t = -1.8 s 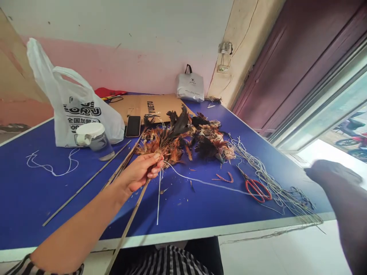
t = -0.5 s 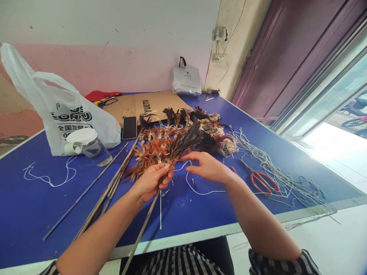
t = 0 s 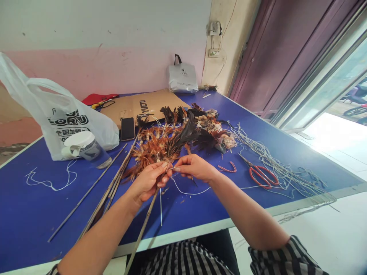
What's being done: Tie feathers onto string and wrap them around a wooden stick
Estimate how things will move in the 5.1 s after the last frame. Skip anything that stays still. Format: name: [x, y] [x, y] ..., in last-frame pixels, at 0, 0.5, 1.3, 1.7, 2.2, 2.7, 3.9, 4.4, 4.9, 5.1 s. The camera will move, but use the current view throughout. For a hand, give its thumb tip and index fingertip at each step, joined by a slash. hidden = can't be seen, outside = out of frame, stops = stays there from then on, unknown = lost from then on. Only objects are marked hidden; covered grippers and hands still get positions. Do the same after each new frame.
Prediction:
wooden stick tipped with black feathers: [156, 195] [158, 194] [166, 194] [170, 188] [170, 184] [171, 182] [168, 185] stops
left hand: [172, 166]/[171, 169] [173, 164]/[175, 167] [181, 163]/[179, 160] [180, 161]/[181, 159] [179, 160]/[177, 158] [179, 161]/[181, 160] [180, 162]/[178, 159] [178, 160]/[175, 158] stops
right hand: [175, 169]/[176, 171] [185, 159]/[185, 161] [179, 159]/[183, 162] [181, 158]/[185, 162] [181, 158]/[185, 162] [181, 158]/[184, 162] [185, 164]/[185, 168] [184, 161]/[182, 159] [180, 160]/[176, 159] [181, 160]/[176, 160]

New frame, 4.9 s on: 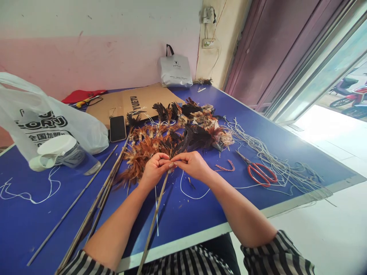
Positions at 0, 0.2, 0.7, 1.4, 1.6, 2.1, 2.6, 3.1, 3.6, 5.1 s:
left hand: [173, 164]/[168, 159] [174, 164]/[168, 159] [174, 167]/[171, 160] [171, 165]/[170, 165] [170, 165]/[170, 165] [172, 166]/[174, 167] [174, 163]/[175, 163] [176, 167]/[178, 168] [174, 166]/[175, 164] [170, 167]/[172, 165]
right hand: [175, 163]/[171, 162] [176, 163]/[171, 163] [176, 163]/[174, 164] [176, 166]/[176, 168] [175, 167]/[176, 169] [176, 169]/[177, 173] [175, 166]/[174, 170] [172, 167]/[172, 169] [177, 164]/[177, 165] [175, 164]/[172, 163]

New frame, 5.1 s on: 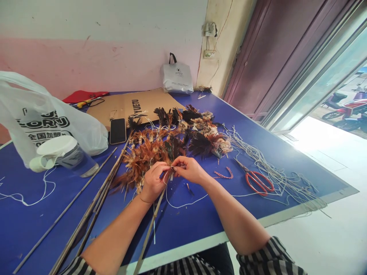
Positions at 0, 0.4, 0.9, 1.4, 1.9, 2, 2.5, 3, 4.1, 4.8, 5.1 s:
white string: [189, 204] [189, 204] [189, 202] [188, 199] [187, 199] [187, 199] [189, 199] [190, 199] [192, 200] [191, 195] [190, 195]
left hand: [170, 172]/[172, 170] [168, 171]/[169, 170] [164, 164]/[164, 165] [163, 163]/[162, 166] [162, 163]/[161, 166] [163, 164]/[161, 164] [168, 167]/[168, 166] [169, 170]/[173, 169] [169, 169]/[170, 170] [169, 167]/[168, 168] [168, 168]/[166, 163]
right hand: [174, 169]/[172, 168] [175, 167]/[174, 169] [177, 169]/[179, 173] [178, 171]/[180, 176] [177, 172]/[178, 177] [176, 170]/[176, 175] [174, 167]/[174, 171] [175, 165]/[175, 170] [171, 170]/[172, 166] [172, 170]/[170, 172] [171, 170]/[171, 172]

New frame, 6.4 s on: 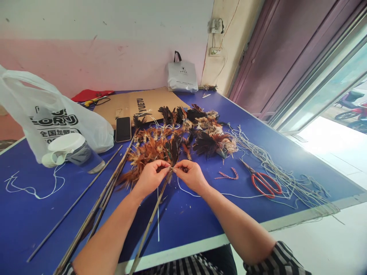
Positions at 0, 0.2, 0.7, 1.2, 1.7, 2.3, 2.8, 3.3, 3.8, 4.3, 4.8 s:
left hand: [171, 168]/[171, 168] [171, 170]/[171, 170] [171, 169]/[171, 168] [169, 168]/[169, 168] [170, 171]/[171, 172] [170, 170]/[174, 169] [169, 171]/[171, 172] [163, 172]/[164, 175] [172, 176]/[171, 172] [168, 171]/[170, 174] [166, 167]/[165, 173]
right hand: [175, 170]/[174, 171] [175, 170]/[173, 171] [174, 170]/[173, 172] [174, 170]/[173, 171] [175, 168]/[174, 171] [174, 169]/[174, 171] [175, 169]/[174, 170] [180, 167]/[179, 169] [179, 168]/[178, 170] [180, 167]/[179, 169] [182, 166]/[182, 169]

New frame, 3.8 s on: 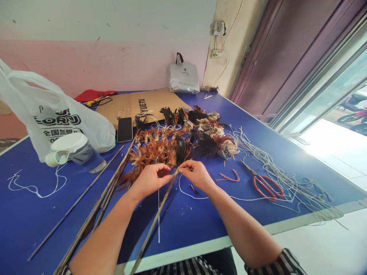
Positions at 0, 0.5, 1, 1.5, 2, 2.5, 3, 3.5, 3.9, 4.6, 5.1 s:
wooden stick tipped with black feathers: [166, 196] [163, 194] [163, 192] [174, 193] [134, 191] [146, 190] [154, 187] [157, 187] [157, 189] [160, 188] [160, 190]
white string: [196, 198] [196, 198] [198, 198] [203, 198] [215, 189] [194, 192] [186, 187] [223, 194] [224, 193] [231, 194] [228, 193]
reddish-brown feather: hidden hidden hidden hidden hidden [186, 146] [174, 146] [179, 142] [173, 146] [177, 142] [176, 148]
left hand: [173, 177]/[172, 173] [170, 172]/[171, 175] [167, 168]/[166, 174] [177, 176]/[184, 181] [146, 160]/[151, 152] [155, 159]/[158, 155] [161, 161]/[165, 160] [164, 163]/[167, 160] [165, 163]/[167, 165] [170, 167]/[172, 163] [170, 167]/[173, 165]
right hand: [180, 169]/[179, 171] [181, 168]/[180, 170] [183, 168]/[184, 170] [191, 161]/[190, 163] [191, 174]/[190, 179] [189, 158]/[191, 158] [169, 159]/[172, 162] [165, 163]/[170, 166] [164, 166]/[170, 166] [171, 160]/[176, 157] [168, 161]/[172, 161]

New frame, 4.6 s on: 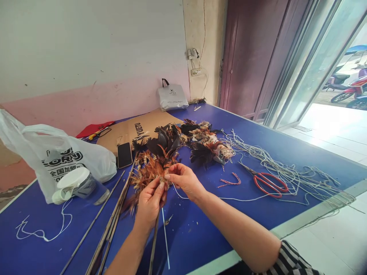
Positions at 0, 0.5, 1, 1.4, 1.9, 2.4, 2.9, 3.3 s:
wooden stick tipped with black feathers: [159, 206] [159, 208] [159, 209] [159, 209] [141, 204] [133, 209] [139, 213] [150, 215]
white string: [227, 199] [224, 198] [223, 198] [222, 198] [200, 197] [184, 188] [183, 195] [185, 194]
reddish-brown feather: [169, 158] [169, 164] [172, 167] [181, 170] [189, 145] hidden hidden hidden
small orange-brown feather: hidden hidden hidden hidden hidden hidden [172, 166] [172, 153]
left hand: [165, 184]/[168, 179] [165, 183]/[169, 181] [168, 184]/[170, 177] [168, 185]/[166, 176] [143, 175]/[144, 173] [131, 174]/[136, 171] [141, 177]/[146, 172] [153, 179]/[155, 173]
right hand: [165, 176]/[170, 172] [163, 177]/[168, 177] [165, 178]/[168, 178] [166, 176]/[168, 176] [185, 156]/[185, 155] [173, 159]/[176, 160] [173, 169]/[175, 170] [174, 160]/[176, 159]

